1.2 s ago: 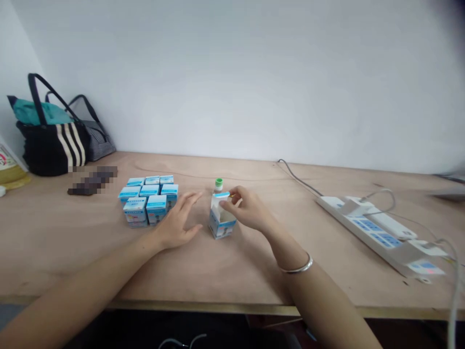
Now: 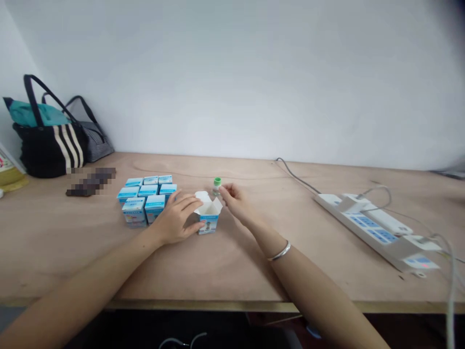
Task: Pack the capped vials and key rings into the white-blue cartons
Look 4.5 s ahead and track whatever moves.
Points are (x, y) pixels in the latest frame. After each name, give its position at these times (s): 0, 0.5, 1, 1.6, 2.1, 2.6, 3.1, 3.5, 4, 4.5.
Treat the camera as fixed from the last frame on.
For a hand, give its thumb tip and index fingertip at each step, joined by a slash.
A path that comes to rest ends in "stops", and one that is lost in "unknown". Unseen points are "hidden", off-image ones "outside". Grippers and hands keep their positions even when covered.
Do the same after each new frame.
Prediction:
green-capped vial: (217, 185) (220, 183) (212, 202) (205, 212) (205, 212) (204, 211) (202, 211) (206, 212) stops
metal key ring: hidden hidden hidden hidden hidden hidden hidden hidden (221, 192) (217, 205)
right hand: (219, 187)/(218, 191) (222, 181)/(224, 181) (210, 207)/(211, 193) (237, 195)/(234, 194) (221, 197)/(223, 197) (208, 214)/(208, 214) (207, 206)/(207, 209) (223, 210)/(221, 209) (222, 190)/(226, 195) (218, 204)/(223, 208)

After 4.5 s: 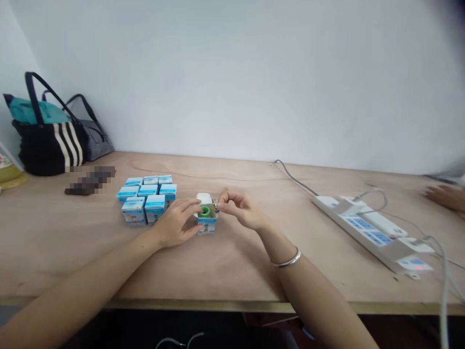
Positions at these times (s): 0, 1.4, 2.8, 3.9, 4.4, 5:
white-blue carton: (207, 221) (207, 219) (170, 207) (214, 186) stops
white-blue carton: (134, 210) (134, 210) (134, 213) (185, 197) (186, 191) (187, 183)
white-blue carton: (155, 207) (155, 207) (152, 210) (200, 187) (199, 188) (201, 184)
white-blue carton: (128, 193) (128, 193) (138, 197) (187, 179) (185, 175) (188, 169)
white-blue carton: (148, 190) (148, 190) (152, 190) (200, 173) (199, 173) (202, 169)
white-blue carton: (168, 191) (168, 191) (169, 188) (212, 173) (211, 173) (214, 169)
white-blue carton: (134, 180) (134, 180) (139, 182) (187, 168) (186, 167) (188, 163)
white-blue carton: (150, 179) (150, 179) (152, 180) (199, 167) stops
white-blue carton: (165, 179) (165, 179) (167, 179) (210, 167) stops
left hand: (200, 225)/(204, 212) (201, 221)/(197, 211) (151, 181)/(147, 176) (187, 166)/(185, 166) unknown
right hand: (217, 204)/(222, 208) (210, 212)/(210, 210) (159, 227)/(179, 179) (205, 200)/(221, 174) (202, 202)/(211, 191) (206, 204)/(222, 192)

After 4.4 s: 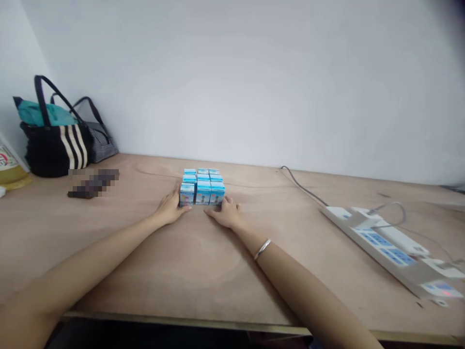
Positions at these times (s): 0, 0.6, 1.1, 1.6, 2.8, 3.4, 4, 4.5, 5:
white-blue carton: (189, 197) (191, 189) (191, 189) (191, 189) (190, 208) (192, 207) (188, 207) (191, 209) (186, 212)
right hand: (206, 209)/(215, 197) (209, 210)/(226, 199) (203, 245)/(197, 219) (203, 255)/(197, 220) (188, 208)/(189, 202) (200, 185)/(200, 184) (189, 203)/(184, 205) (196, 208)/(190, 209) (205, 212)/(203, 216)

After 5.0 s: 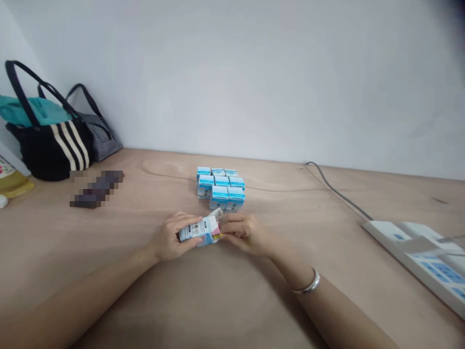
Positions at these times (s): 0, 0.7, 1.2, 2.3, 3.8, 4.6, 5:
white-blue carton: (199, 232) (201, 233) (204, 228) (216, 231) (212, 238) (167, 198) (164, 200)
pink-capped vial: (217, 231) (256, 207) (259, 204) stops
key ring with yellow tab: (217, 238) (258, 209) (276, 215) (281, 218) stops
left hand: (200, 239)/(205, 219) (200, 240)/(205, 222) (201, 237)/(206, 222) (190, 222)/(198, 215) (199, 227)/(205, 223) (175, 209)/(173, 197) (198, 210)/(201, 193)
right hand: (223, 233)/(220, 236) (257, 207)/(258, 207) (281, 207)/(279, 200) (215, 242)/(211, 222) (225, 231)/(227, 226) (226, 236)/(225, 223) (226, 236)/(225, 224)

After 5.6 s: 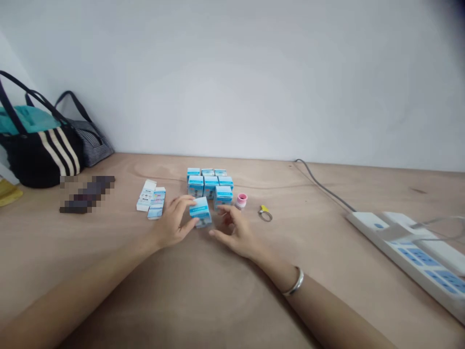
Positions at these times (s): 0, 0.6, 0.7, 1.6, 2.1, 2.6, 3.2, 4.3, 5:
white-blue carton: (201, 212) (203, 228) (205, 228) (206, 227) (203, 225) (193, 234) (193, 231) (194, 233) (210, 235)
green-capped vial: hidden hidden (202, 231) (201, 229) (203, 223) (213, 230) (242, 213) (240, 207) (240, 207)
key ring with yellow tab: hidden hidden hidden (212, 232) (217, 237) (223, 242) (223, 242) (267, 213) (262, 212)
left hand: (196, 218)/(198, 204) (195, 236)/(192, 213) (196, 237)/(192, 214) (203, 243)/(206, 214) (199, 237)/(198, 211) (193, 239)/(203, 217) (192, 237)/(197, 220) (193, 239)/(197, 220) (199, 255)/(209, 241)
right hand: (212, 231)/(216, 208) (203, 226)/(203, 218) (206, 212)/(207, 217) (212, 222)/(211, 227) (214, 227)/(211, 229) (225, 231)/(228, 234) (244, 208)/(249, 210) (264, 204)/(268, 209) (258, 199)/(260, 202)

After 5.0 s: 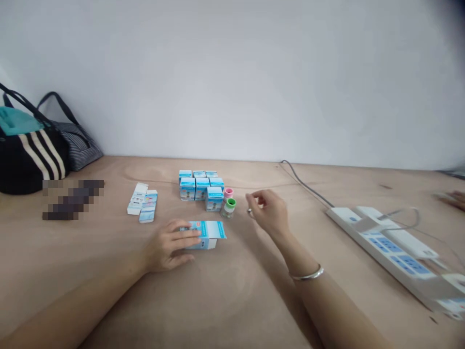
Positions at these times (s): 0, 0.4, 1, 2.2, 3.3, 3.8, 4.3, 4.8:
white-blue carton: (214, 199) (214, 199) (214, 199) (214, 199) (215, 198) (205, 214) (198, 225) (196, 225)
white-blue carton: (202, 235) (194, 233) (197, 233) (164, 203) (143, 204) stops
left hand: (191, 255)/(201, 240) (180, 226)/(184, 216) (184, 243)/(192, 223) (150, 204)/(151, 198) (214, 206)/(217, 192) (200, 219)/(203, 203) (191, 237)/(185, 215) (196, 239)/(193, 213)
right hand: (246, 198)/(248, 200) (197, 246)/(192, 227) (204, 241)/(195, 225) (209, 229)/(210, 213) (220, 221)/(222, 212) (209, 229)/(216, 203) (198, 212)/(201, 216) (197, 234)/(198, 227)

